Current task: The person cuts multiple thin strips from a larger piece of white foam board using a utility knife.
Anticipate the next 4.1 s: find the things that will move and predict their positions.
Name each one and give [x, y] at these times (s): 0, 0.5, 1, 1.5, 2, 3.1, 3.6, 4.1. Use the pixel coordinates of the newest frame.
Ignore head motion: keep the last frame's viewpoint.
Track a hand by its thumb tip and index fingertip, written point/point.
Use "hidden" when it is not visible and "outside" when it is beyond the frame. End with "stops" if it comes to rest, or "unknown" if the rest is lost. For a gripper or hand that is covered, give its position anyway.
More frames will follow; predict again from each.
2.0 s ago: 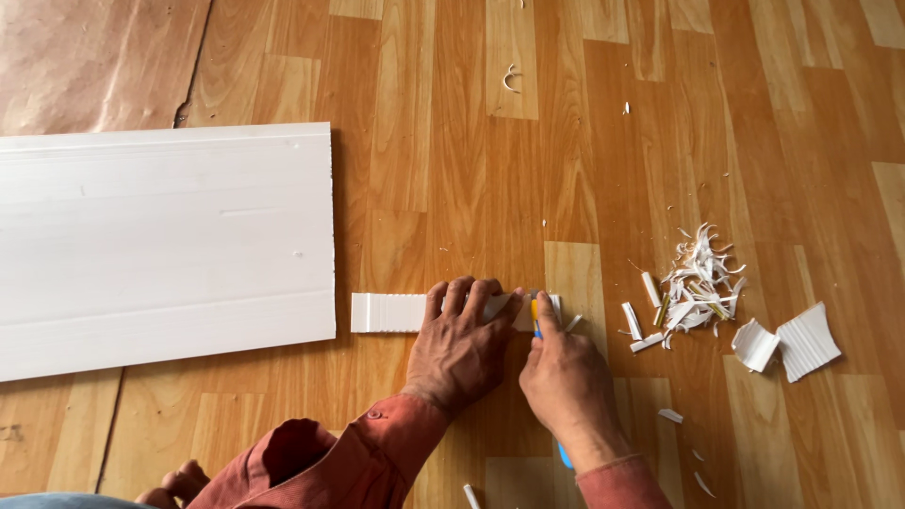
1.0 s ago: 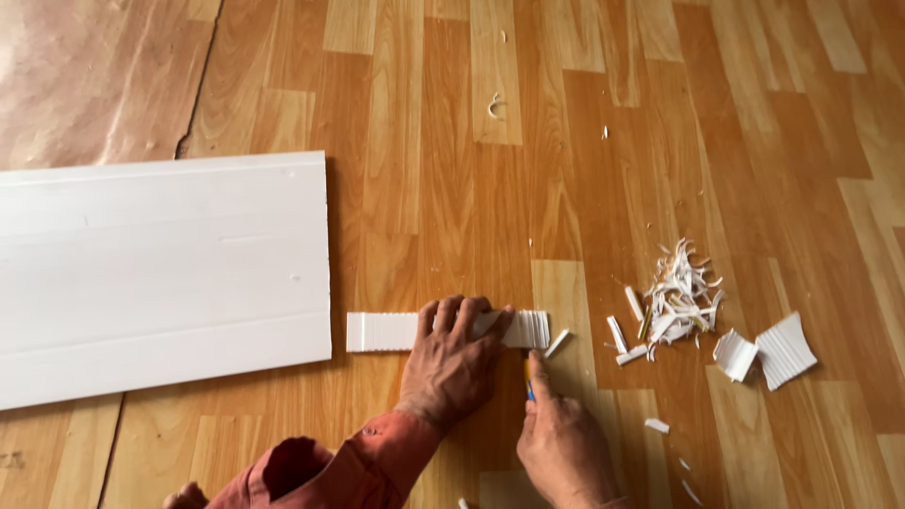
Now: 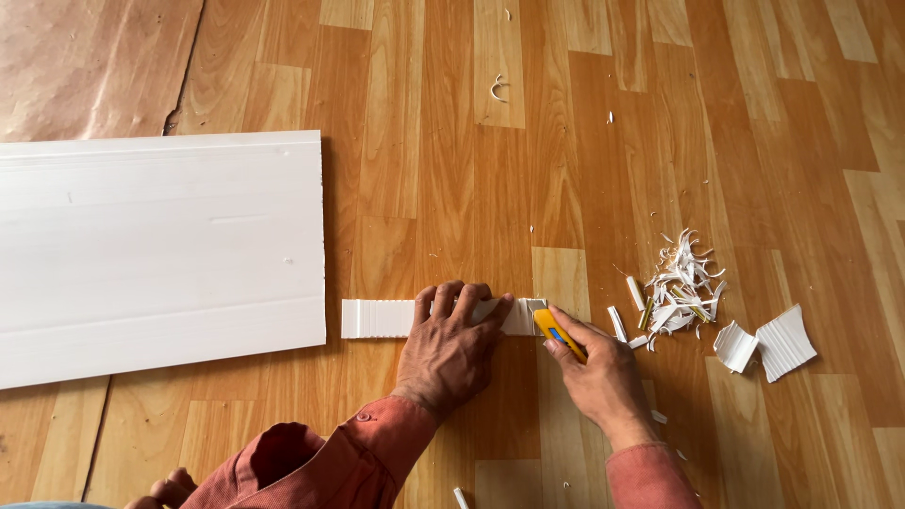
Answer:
yellow and blue utility knife: [578, 356] [570, 365] [569, 365] [571, 370] [595, 346] [523, 334] [625, 328] [526, 388]
small white foam offcut: hidden hidden hidden hidden hidden hidden [599, 292] [615, 310]
left hand: [495, 339]/[505, 297] [487, 341]/[503, 299] [494, 340]/[507, 302] [494, 338]/[506, 299] [493, 339]/[504, 298] [493, 340]/[502, 299] [493, 337]/[502, 300] [492, 333]/[486, 304]
right hand: [549, 341]/[551, 307] [546, 354]/[541, 318] [545, 363]/[537, 326] [549, 365]/[537, 330] [559, 349]/[557, 319] [512, 322]/[524, 322] [600, 299]/[610, 313] [509, 352]/[528, 350]

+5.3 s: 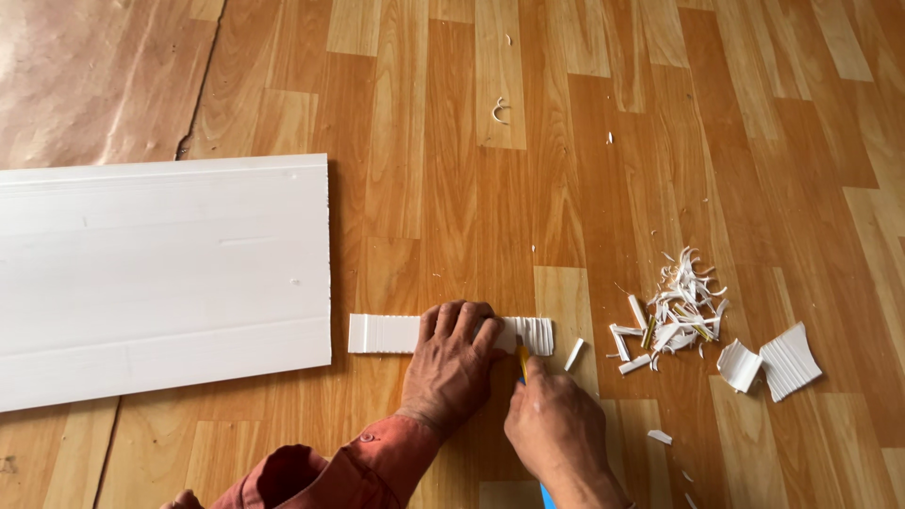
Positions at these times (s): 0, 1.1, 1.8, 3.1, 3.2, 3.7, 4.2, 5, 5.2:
yellow and blue utility knife: [536, 417] [560, 410] [573, 377] [559, 376] [560, 378] [575, 375] [582, 398] [575, 410] [560, 404]
right hand: [519, 387]/[534, 364] [549, 387]/[558, 367] [557, 362]/[551, 324] [540, 359]/[549, 329] [542, 355]/[550, 324] [553, 359]/[547, 322] [554, 385]/[544, 349] [541, 373]/[557, 358] [532, 370]/[549, 348]

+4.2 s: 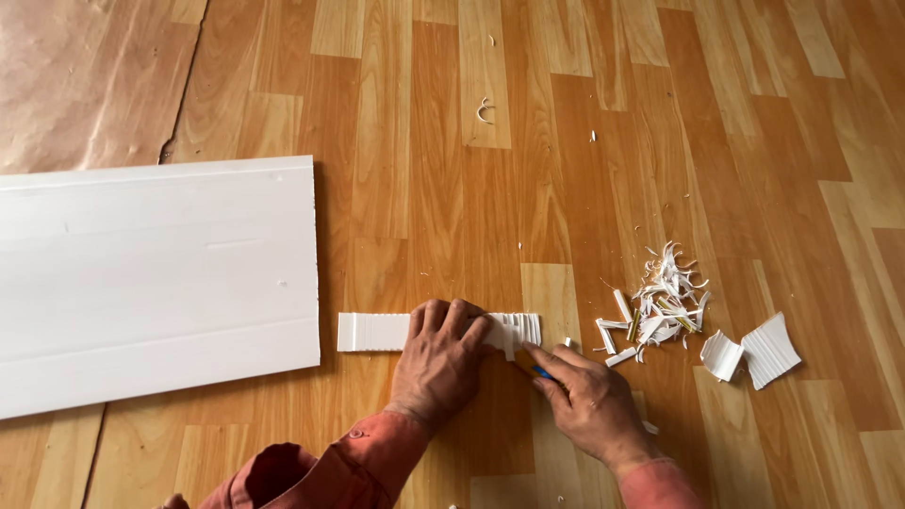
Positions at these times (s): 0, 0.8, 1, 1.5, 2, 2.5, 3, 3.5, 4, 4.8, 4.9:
yellow and blue utility knife: [568, 393] [561, 405] [547, 399] [526, 395] [524, 422] [557, 417] [569, 371] [566, 371] [569, 398] [591, 368] [567, 382]
right hand: [541, 380]/[531, 345] [529, 369]/[544, 354] [519, 366]/[536, 343] [513, 356]/[521, 330] [515, 387]/[525, 357] [534, 391]/[548, 361] [541, 356]/[540, 312] [537, 352]/[533, 309] [546, 382]/[530, 332] [554, 340]/[567, 335] [541, 345]/[558, 342]

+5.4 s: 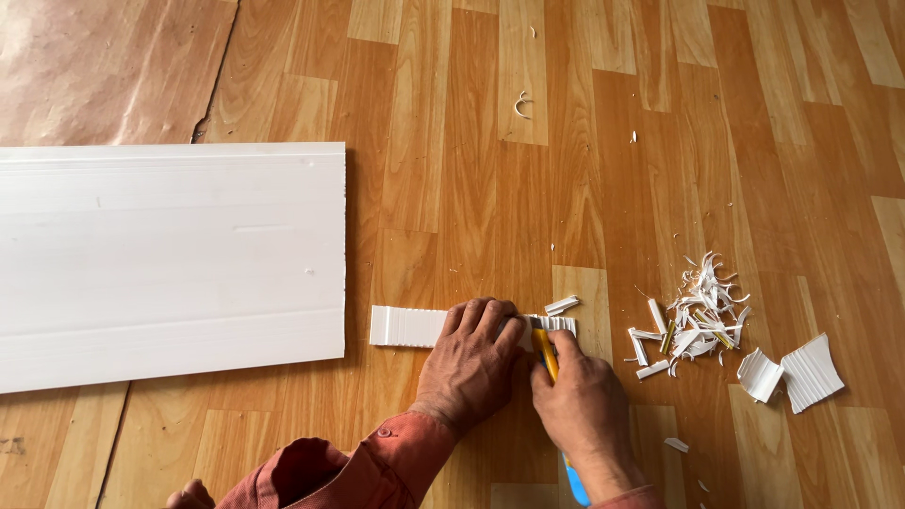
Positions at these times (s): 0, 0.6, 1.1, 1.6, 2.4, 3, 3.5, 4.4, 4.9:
yellow and blue utility knife: [560, 403] [554, 412] [611, 379] [586, 375] [587, 393] [686, 388] [670, 440] [646, 409] [646, 409]
narrow white ribbed foam board strip: [474, 331] [474, 332] [474, 330] [473, 328] [470, 325] [481, 335] [487, 373] [525, 326] [517, 314]
left hand: [521, 357]/[519, 323] [522, 358]/[521, 325] [509, 355]/[520, 322] [507, 354]/[519, 320] [505, 353]/[518, 318] [528, 363]/[550, 341] [539, 375]/[557, 350] [553, 336]/[566, 329] [559, 336]/[560, 330]
right hand: [535, 365]/[551, 336] [537, 376]/[547, 351] [581, 352]/[585, 321] [558, 349]/[559, 312] [566, 377]/[557, 338] [647, 356]/[663, 354] [647, 415]/[647, 400] [618, 384]/[625, 364] [616, 382]/[623, 362]

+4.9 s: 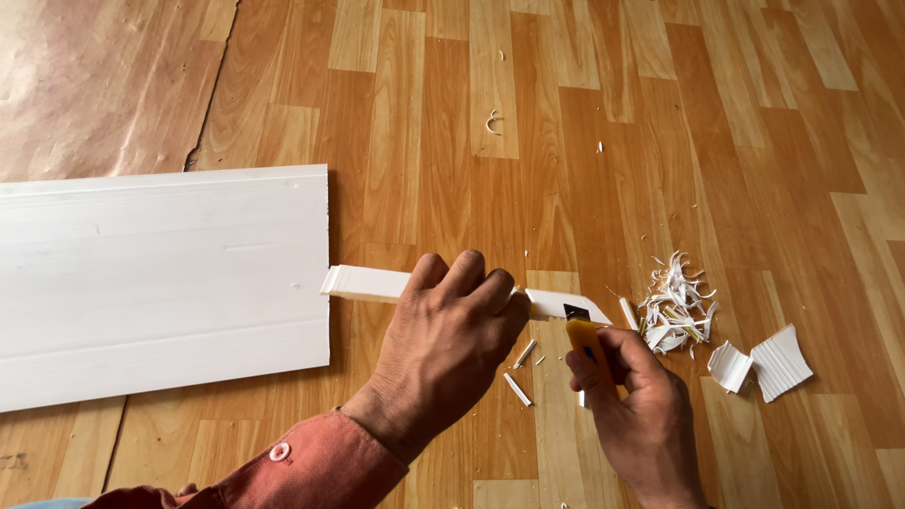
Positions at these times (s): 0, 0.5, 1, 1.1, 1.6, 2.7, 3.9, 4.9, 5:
yellow and blue utility knife: [601, 382] [607, 366] [595, 370] [594, 373] [579, 378] [593, 405] [629, 381] [563, 388] [562, 387]
narrow white ribbed foam board strip: [467, 296] [475, 307] [455, 311] [455, 315] [441, 332] [440, 285] [478, 299] [483, 204] [481, 204]
left hand: [506, 313]/[508, 309] [498, 311]/[526, 293] [488, 315]/[519, 311] [492, 319]/[518, 317] [493, 332]/[495, 334] [480, 267]/[487, 265] [549, 291]/[516, 309] [494, 228]/[534, 228] [496, 228]/[536, 226]
right hand: [571, 358]/[580, 340] [577, 345]/[579, 337] [564, 346]/[570, 341] [561, 349]/[568, 345] [545, 362]/[568, 375] [569, 382]/[581, 386] [604, 346]/[593, 340] [554, 361]/[556, 332] [550, 360]/[559, 333]

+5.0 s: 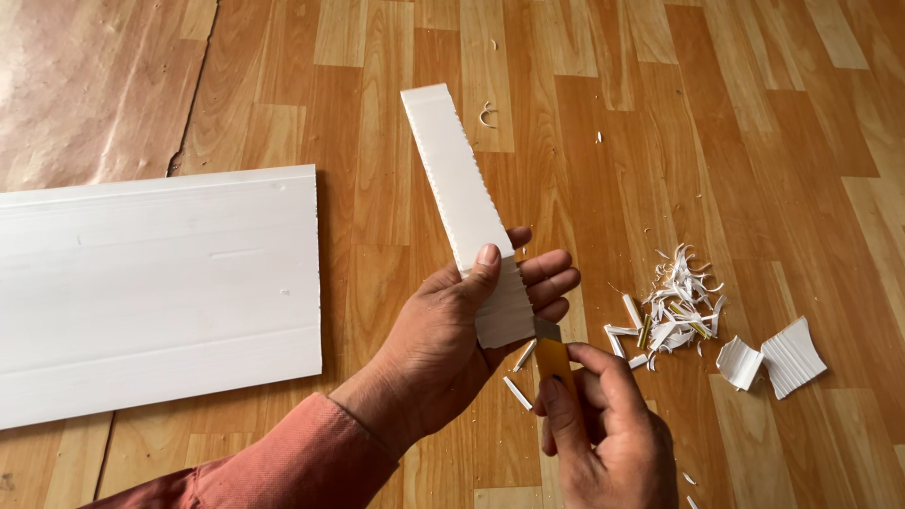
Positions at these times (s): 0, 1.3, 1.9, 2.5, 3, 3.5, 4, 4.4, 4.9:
yellow and blue utility knife: [561, 413] [595, 396] [556, 414] [574, 401] [557, 401] [537, 405] [532, 414] [528, 416] [562, 407]
narrow white ribbed foam board strip: [468, 218] [490, 219] [473, 214] [473, 220] [458, 227] [457, 226] [455, 231] [463, 234] [464, 229]
left hand: [484, 244]/[529, 239] [492, 250]/[532, 263] [482, 245]/[522, 251] [485, 247]/[526, 254] [475, 249]/[517, 254] [469, 255]/[513, 255] [468, 259]/[512, 263] [477, 265]/[519, 275] [473, 250]/[520, 261]
right hand: [548, 384]/[559, 352] [569, 393]/[568, 347] [539, 407]/[531, 375] [540, 391]/[535, 353] [533, 377]/[548, 346] [517, 386]/[522, 351] [513, 390]/[514, 350] [501, 398]/[497, 360] [547, 388]/[550, 357]

